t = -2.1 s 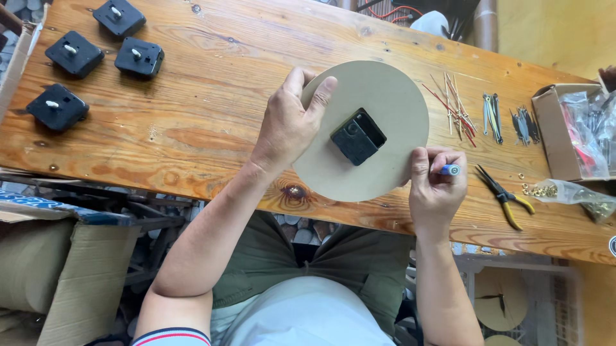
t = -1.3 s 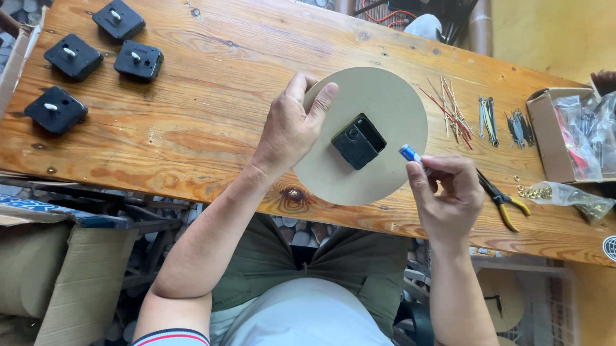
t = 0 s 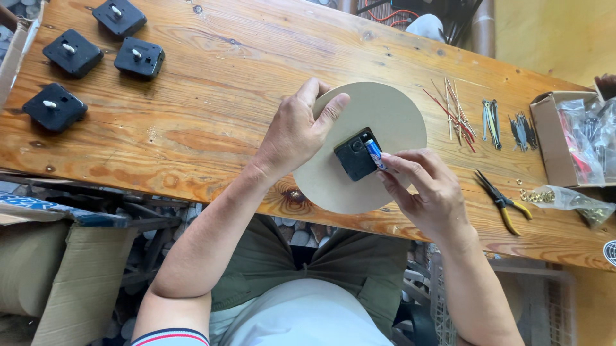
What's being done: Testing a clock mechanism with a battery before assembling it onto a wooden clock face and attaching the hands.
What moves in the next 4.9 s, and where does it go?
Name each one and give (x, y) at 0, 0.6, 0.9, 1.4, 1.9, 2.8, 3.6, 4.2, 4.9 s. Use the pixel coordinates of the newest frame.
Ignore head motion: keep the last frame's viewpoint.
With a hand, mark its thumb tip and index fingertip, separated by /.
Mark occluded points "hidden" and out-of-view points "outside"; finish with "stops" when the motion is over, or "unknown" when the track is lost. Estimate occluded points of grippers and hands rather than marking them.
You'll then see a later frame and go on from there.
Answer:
round wooden clock with mechanism and hands: (359, 148) (358, 148) (357, 148) (375, 152) (382, 146) (380, 142) (375, 143) (378, 141) (383, 139)
blue AA battery: (375, 154) (379, 153) (419, 146) (431, 168) (428, 168) (418, 169) (412, 167) (402, 188) (410, 183)
left hand: (342, 98)/(334, 108) (346, 99)/(335, 109) (345, 98)/(335, 110) (367, 134)/(348, 124) (379, 145)/(359, 133) (377, 144)/(358, 133) (369, 134)/(350, 121) (335, 109)/(329, 112) (345, 123)/(334, 119)
right hand: (382, 169)/(381, 159) (386, 165)/(388, 140) (425, 157)/(412, 144) (395, 162)/(397, 154) (386, 163)/(399, 159) (388, 159)/(400, 164) (382, 154)/(392, 156) (367, 154)/(380, 141) (374, 148)/(383, 150)

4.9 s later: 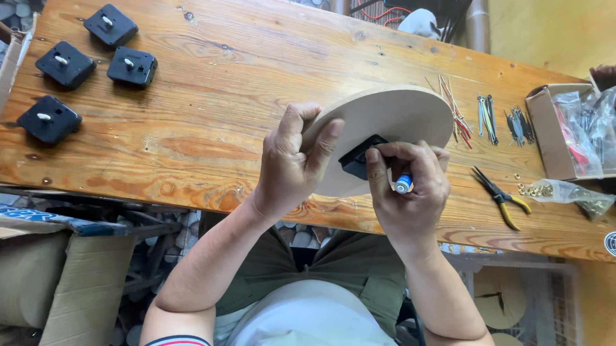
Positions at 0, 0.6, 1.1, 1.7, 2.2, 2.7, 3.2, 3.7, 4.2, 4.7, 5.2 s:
round wooden clock with mechanism and hands: (375, 140) (373, 142) (372, 139) (388, 147) (379, 147) (359, 154) (360, 160) (358, 162) (356, 163) (358, 170) (363, 174)
blue AA battery: (404, 184) (410, 186) (426, 172) (413, 178) (410, 185) (408, 168) (380, 163) (374, 161) (373, 166) (379, 176) (383, 180)
left hand: (337, 126)/(326, 122) (337, 127)/(325, 124) (351, 145)/(335, 139) (374, 165)/(355, 155) (360, 154)/(340, 140) (331, 108)/(323, 117) (335, 108)/(327, 117) (337, 112)/(330, 121) (338, 116)/(330, 124) (354, 137)/(336, 135) (358, 142)/(340, 137)
right hand: (368, 149)/(377, 151) (376, 156)/(384, 153) (403, 161)/(428, 140) (394, 162)/(394, 172) (392, 165)/(397, 166) (414, 178)/(415, 164) (385, 174)/(390, 161) (381, 182)/(383, 167) (383, 185)/(375, 171) (385, 192)/(388, 180) (388, 196)/(392, 184)

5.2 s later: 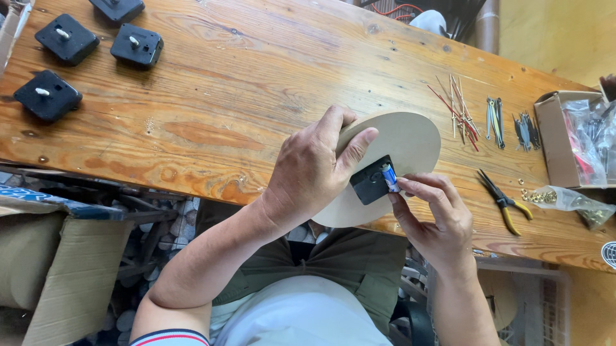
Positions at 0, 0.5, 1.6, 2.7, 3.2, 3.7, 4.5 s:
round wooden clock with mechanism and hands: (373, 170) (371, 173) (369, 173) (400, 157) (410, 162) (412, 170) (389, 137)
blue AA battery: (391, 178) (389, 180) (387, 180) (494, 163) (500, 187) (512, 187) (474, 161)
left hand: (371, 137)/(352, 130) (368, 129)/(353, 130) (365, 126)/(349, 132) (348, 138)/(340, 134) (369, 172)/(331, 103) (360, 169)/(349, 147) (348, 168)/(343, 155)
right hand: (394, 195)/(400, 182) (397, 199)/(402, 186) (399, 200)/(397, 190) (490, 177)/(491, 165) (496, 200)/(503, 195) (511, 195)/(521, 197) (475, 165)/(466, 155)

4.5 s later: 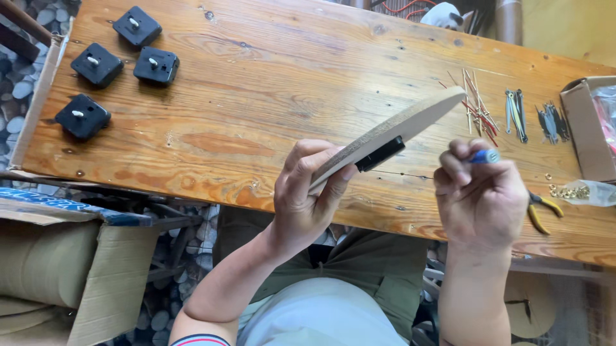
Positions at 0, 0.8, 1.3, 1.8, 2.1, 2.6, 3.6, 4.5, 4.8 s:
round wooden clock with mechanism and hands: (387, 137) (374, 136) (377, 140) (381, 145) stops
left hand: (349, 170)/(342, 157) (345, 175)/(335, 161) (346, 181)/(339, 166) (349, 185)/(341, 169) (349, 186)/(342, 171) (349, 186)/(342, 173) (351, 188)/(345, 177) (350, 188)/(341, 175) (350, 187)/(341, 174)
right hand: (485, 160)/(475, 151) (358, 173)/(365, 171) (360, 177)/(363, 177) (361, 178)/(364, 178) (363, 178)/(363, 181) stops

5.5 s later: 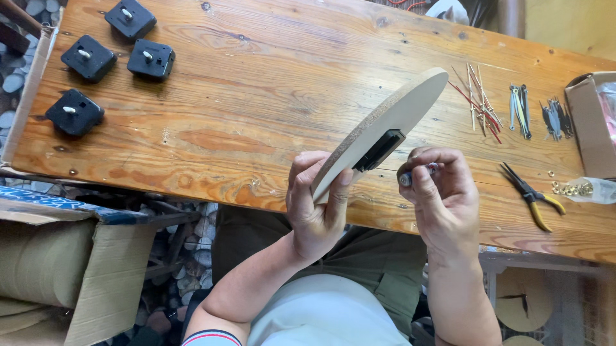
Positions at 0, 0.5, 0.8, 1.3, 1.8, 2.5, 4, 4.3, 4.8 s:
round wooden clock with mechanism and hands: (379, 136) (385, 137) (386, 139) (386, 139) (385, 138) (381, 143) (387, 147) (387, 149) (403, 156)
blue AA battery: (414, 176) (407, 170) (403, 165) (394, 161) (390, 161) (385, 159) (384, 164) (386, 166) hidden
left hand: (348, 172)/(338, 164) (353, 172)/(343, 166) (356, 175)/(347, 169) (356, 176)/(346, 168) (355, 176)/(344, 168) (352, 181)/(344, 171) (352, 182)/(346, 180) (353, 185)/(347, 182) (368, 197)/(358, 187)
right hand: (420, 168)/(417, 161) (407, 175)/(423, 153) (403, 167)/(423, 137) (395, 159)/(417, 145) (390, 159)/(417, 147) (397, 159)/(410, 141) (379, 176)/(405, 152) (378, 179)/(408, 154) (387, 186)/(409, 174)

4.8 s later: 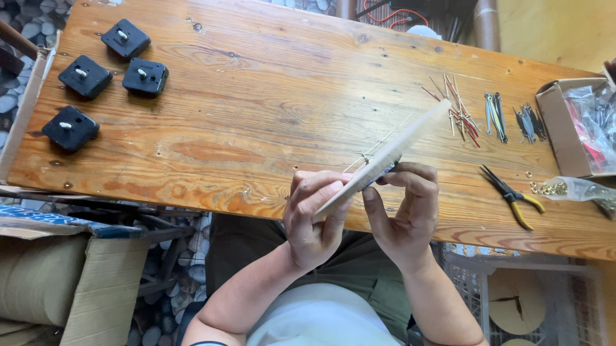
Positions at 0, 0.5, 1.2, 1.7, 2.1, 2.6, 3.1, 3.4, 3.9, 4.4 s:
round wooden clock with mechanism and hands: (382, 160) (365, 171) (358, 167) (358, 169) (358, 170) (358, 170) (357, 170) (357, 162) (359, 157) (357, 162)
left hand: (351, 199)/(341, 189) (346, 215)/(360, 215) (342, 209)/(361, 209) (335, 203)/(352, 206) (332, 205)/(349, 206) (332, 205)/(349, 207) (332, 203)/(348, 205) (338, 204)/(352, 202) (293, 131)/(284, 114) (305, 125)/(313, 130)
right hand: (371, 189)/(390, 177) (443, 192)/(414, 174) (441, 177)/(406, 159) (442, 172)/(401, 154) (446, 175)/(399, 162) (446, 175)/(399, 164) (442, 174)/(397, 166) (434, 179)/(406, 161) (430, 174)/(412, 152) (428, 176)/(403, 159)

